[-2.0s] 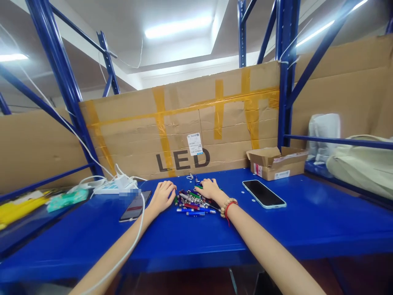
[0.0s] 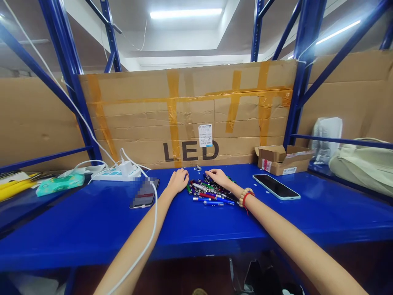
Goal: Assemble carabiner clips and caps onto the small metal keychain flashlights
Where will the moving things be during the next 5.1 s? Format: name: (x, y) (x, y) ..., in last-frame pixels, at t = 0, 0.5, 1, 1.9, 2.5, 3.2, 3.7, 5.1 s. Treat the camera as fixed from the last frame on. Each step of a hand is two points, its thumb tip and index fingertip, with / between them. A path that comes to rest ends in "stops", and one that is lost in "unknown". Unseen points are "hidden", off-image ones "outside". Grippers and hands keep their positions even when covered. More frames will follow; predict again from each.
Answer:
small flashlight cap with ring: hidden (208, 166) (203, 168) (204, 167) (199, 170) stops
left hand: (187, 175)/(188, 178) (195, 174)/(196, 171) (200, 174)/(197, 175) (193, 171)/(193, 170) (192, 171)/(194, 172) (194, 172)/(197, 171) (197, 168)/(198, 177) (197, 174)/(197, 172)
right hand: (206, 171)/(208, 178) (209, 164)/(207, 167) (202, 167)/(202, 171) (205, 167)/(204, 168) (201, 172)/(199, 172) (199, 174)/(199, 174) (199, 177)/(200, 177) (200, 173)/(200, 175)

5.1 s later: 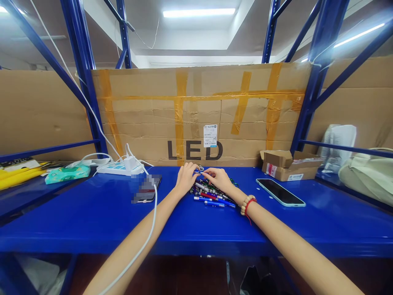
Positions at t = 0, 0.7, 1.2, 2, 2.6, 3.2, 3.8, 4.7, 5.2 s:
small flashlight cap with ring: (201, 170) (202, 169) (202, 168) (204, 172) (204, 170) (210, 167) (204, 170) (210, 167) (207, 172)
right hand: (203, 173)/(202, 175) (204, 174)/(201, 173) (203, 174)/(201, 168) (203, 178)/(204, 178) (204, 174)/(204, 177) (210, 170)/(211, 175) (205, 169)/(206, 177) (211, 165)/(210, 168) (207, 171)/(207, 175)

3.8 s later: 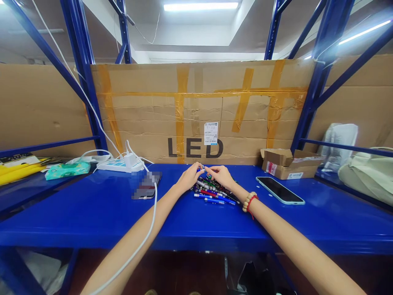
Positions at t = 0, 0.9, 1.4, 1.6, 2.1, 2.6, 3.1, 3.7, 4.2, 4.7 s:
blue keychain flashlight: (201, 170) (200, 169) (204, 174) (204, 174) (204, 178) hidden hidden hidden hidden hidden
left hand: (203, 170)/(203, 170) (204, 175)/(205, 175) (200, 173)/(207, 174) (201, 176)/(207, 175) (202, 179)/(205, 180) (201, 175)/(204, 176) (190, 171)/(192, 171) (199, 165)/(200, 165) (204, 159)/(204, 162) (202, 160)/(204, 164)
right hand: (206, 166)/(206, 174) (211, 163)/(210, 166) (207, 169)/(207, 172) (207, 169)/(207, 174) (207, 170)/(211, 179) (208, 171)/(214, 180) (209, 173)/(213, 178) (209, 169)/(211, 176) (210, 168)/(211, 174) (204, 170)/(205, 168)

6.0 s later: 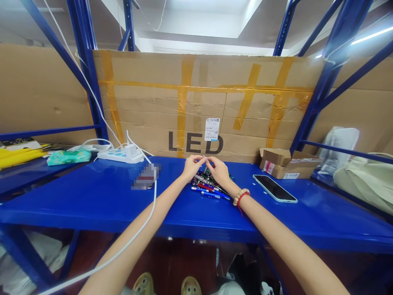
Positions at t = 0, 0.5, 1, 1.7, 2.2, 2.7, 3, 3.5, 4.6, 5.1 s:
silver carabiner clip: (204, 159) (216, 153) (213, 155) (204, 160) (202, 161) (202, 159) (200, 160) (200, 161) (199, 162) (202, 163)
small flashlight cap with ring: (206, 161) (216, 157) (210, 157) hidden hidden hidden hidden (201, 164) (201, 164) hidden
left hand: (206, 158)/(205, 159) (210, 168)/(207, 158) (209, 160)/(210, 164) (203, 157)/(204, 165) (204, 159)/(198, 170) (201, 156)/(201, 164) (198, 156)/(201, 163) (201, 155)/(200, 160) (196, 158)/(195, 169) (202, 158)/(199, 168)
right hand: (206, 161)/(203, 160) (216, 153)/(212, 152) (211, 154)/(211, 154) (202, 166)/(200, 160) (203, 164)/(199, 164) (205, 163)/(199, 158) (203, 164)/(198, 161) (202, 164)/(201, 161) (203, 166)/(197, 161) (200, 169)/(199, 167)

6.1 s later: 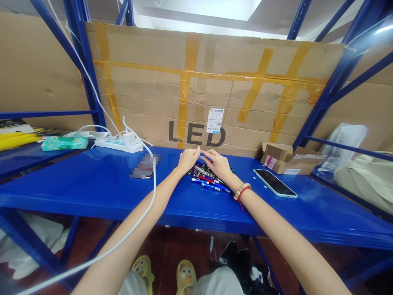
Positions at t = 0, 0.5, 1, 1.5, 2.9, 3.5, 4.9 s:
silver keychain flashlight: hidden hidden (199, 170) (199, 170) (201, 159) (202, 156) (204, 155)
left hand: (200, 147)/(198, 161) (200, 151)/(198, 160) (199, 153)/(195, 160) (203, 156)/(198, 164) (199, 153)/(197, 166) (200, 151)/(199, 165) (207, 153)/(205, 159)
right hand: (203, 158)/(200, 151) (199, 161)/(198, 160) (199, 163)/(198, 163) (199, 165)/(202, 169) (206, 157)/(207, 163) (206, 154)/(205, 162) (209, 152)/(208, 159)

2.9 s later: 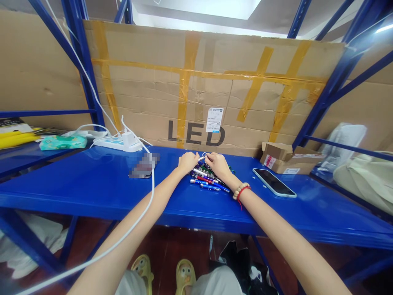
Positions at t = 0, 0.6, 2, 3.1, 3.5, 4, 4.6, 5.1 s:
silver carabiner clip: (205, 155) (205, 153) (208, 150) (213, 149) (209, 158) (209, 147) (216, 149) hidden
silver keychain flashlight: (200, 159) (201, 156) (203, 154) (203, 154) (199, 153) (204, 151) (203, 158) hidden
small flashlight cap with ring: (204, 157) (204, 154) (207, 152) (212, 152) hidden hidden hidden hidden
left hand: (198, 152)/(196, 165) (199, 151)/(198, 164) (206, 152)/(205, 159) (206, 150)/(206, 158) (203, 152)/(203, 153) (206, 152)/(206, 152) (205, 158)/(207, 159) (200, 163)/(206, 167)
right hand: (206, 157)/(206, 163) (206, 154)/(204, 162) (208, 151)/(207, 158) (211, 147)/(208, 154) (208, 155)/(208, 160) (209, 146)/(205, 151) (215, 147)/(212, 149) (208, 158)/(209, 163)

